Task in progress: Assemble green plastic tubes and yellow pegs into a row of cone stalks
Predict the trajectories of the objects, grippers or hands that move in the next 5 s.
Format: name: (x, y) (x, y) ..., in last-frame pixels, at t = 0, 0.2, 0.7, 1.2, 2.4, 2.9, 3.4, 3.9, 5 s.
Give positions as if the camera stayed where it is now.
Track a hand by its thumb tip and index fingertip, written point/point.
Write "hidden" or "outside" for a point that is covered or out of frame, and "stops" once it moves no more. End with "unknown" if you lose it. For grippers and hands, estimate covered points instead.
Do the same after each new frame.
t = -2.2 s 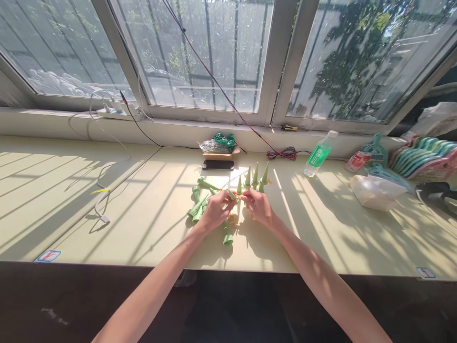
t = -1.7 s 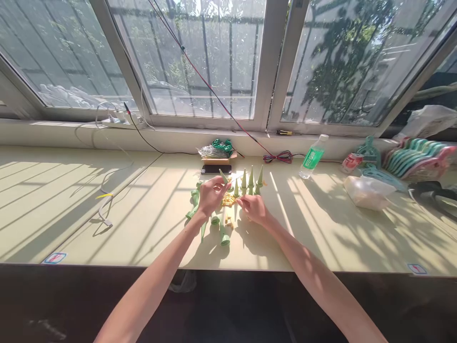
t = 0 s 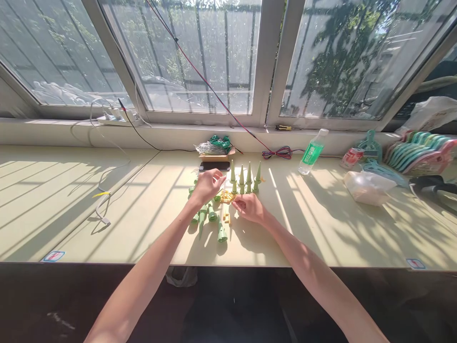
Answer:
green plastic cone: hidden (213, 195) (214, 196) (220, 180) (220, 188) stops
small yellow peg: hidden hidden hidden hidden (228, 212) (231, 207) (233, 202) (234, 198) (235, 196)
left hand: (227, 177)/(225, 179) (216, 196)/(215, 195) (211, 201)/(212, 203) (221, 186)/(220, 188) (224, 195)/(226, 196) (227, 196)/(227, 195) (226, 196)/(227, 196) (226, 197)/(228, 193) (226, 196)/(227, 192)
right hand: (234, 204)/(238, 210) (234, 204)/(237, 210) (234, 203)/(237, 209) (235, 203)/(240, 210) (228, 216)/(230, 214) (233, 208)/(236, 214) (236, 206)/(235, 211) (237, 200)/(236, 207) (237, 199)/(235, 193)

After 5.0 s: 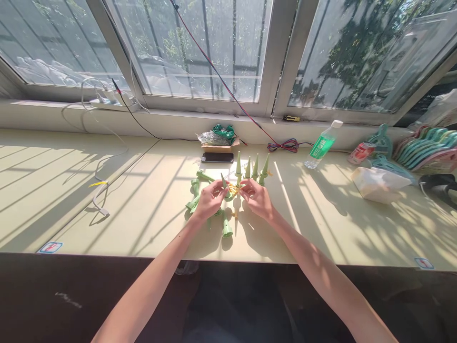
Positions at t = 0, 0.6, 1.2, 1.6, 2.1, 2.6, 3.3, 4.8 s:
green plastic cone: (224, 181) (225, 181) (226, 183) (227, 183) (226, 183) (228, 185) (230, 187) (233, 190)
right hand: (241, 192)/(239, 186) (240, 192)/(237, 189) (239, 195)/(235, 191) (238, 195)/(235, 191) (236, 195)/(232, 189) (236, 196)/(233, 196) (238, 194)/(240, 205) (240, 190)/(240, 192)

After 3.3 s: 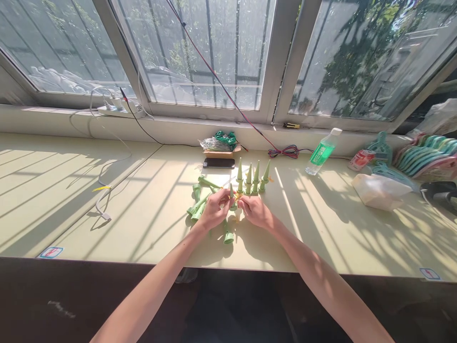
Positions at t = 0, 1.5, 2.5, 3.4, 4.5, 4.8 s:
green plastic cone: (231, 192) (235, 196) (239, 207) (233, 195) (236, 195) (235, 190)
left hand: (235, 200)/(237, 197) (230, 192)/(230, 195) (237, 200)/(235, 188) (229, 190)/(233, 212) (240, 206)/(238, 199) (239, 200)/(238, 200)
right hand: (240, 200)/(241, 210) (242, 195)/(242, 198) stops

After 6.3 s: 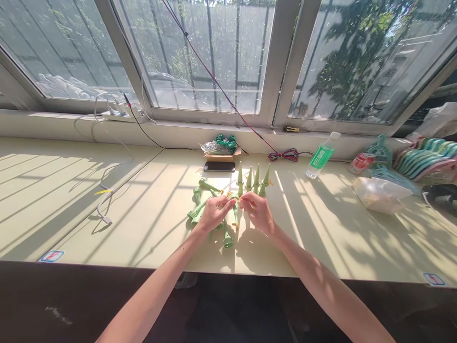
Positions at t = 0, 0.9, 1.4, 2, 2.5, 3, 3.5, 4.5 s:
green plastic cone: (235, 209) (237, 202) (234, 201) (235, 197) (238, 193) (236, 202) (240, 208) (238, 202)
left hand: (236, 200)/(229, 211) (227, 194)/(230, 208) (229, 195)/(235, 214) (239, 208)/(235, 199) (236, 200)/(235, 199) (233, 198)/(234, 215) (239, 205)/(235, 208) (232, 196)/(233, 205)

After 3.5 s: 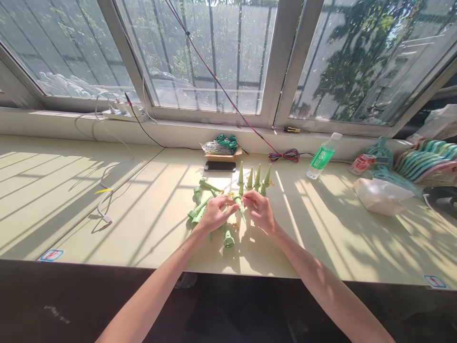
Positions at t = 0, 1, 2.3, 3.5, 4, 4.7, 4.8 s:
green plastic cone: (241, 208) (238, 202) (240, 208) (247, 226) (248, 231) stops
left hand: (240, 205)/(235, 208) (233, 196)/(233, 205) (235, 200)/(234, 191) (237, 208)/(240, 208) (238, 208)/(238, 210) (237, 201)/(236, 198) (231, 195)/(233, 197)
right hand: (244, 199)/(244, 203) (244, 197)/(243, 200) (244, 194)/(246, 201) (247, 197)/(252, 205) (252, 197)/(260, 204) (255, 199)/(263, 206) (254, 200)/(262, 207)

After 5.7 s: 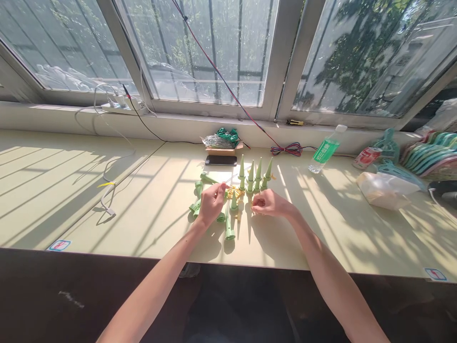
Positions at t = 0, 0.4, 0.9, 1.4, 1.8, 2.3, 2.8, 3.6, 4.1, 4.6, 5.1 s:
green plastic cone: (234, 202) (234, 202) (233, 198) (230, 193) (229, 191) (230, 191) (231, 192) stops
small yellow peg: hidden (253, 192) (251, 193) (247, 193) (245, 193) (242, 194) stops
left hand: (225, 184)/(230, 190) (234, 190)/(233, 191) (237, 202)/(230, 206) (237, 197)/(230, 203) (237, 197)/(232, 202) (237, 196)/(232, 201) (239, 198)/(234, 203) (239, 198)/(233, 203) (239, 197)/(233, 202) (240, 199)/(230, 205) (239, 198)/(228, 204)
right hand: (255, 209)/(257, 212) (254, 194)/(256, 194) (251, 191)/(255, 193) (247, 193)/(251, 194) (246, 194)/(250, 195) (244, 196)/(246, 198) (242, 197)/(246, 201) (242, 196)/(248, 204) (242, 197)/(245, 202) (241, 195)/(253, 210) (241, 198)/(247, 206)

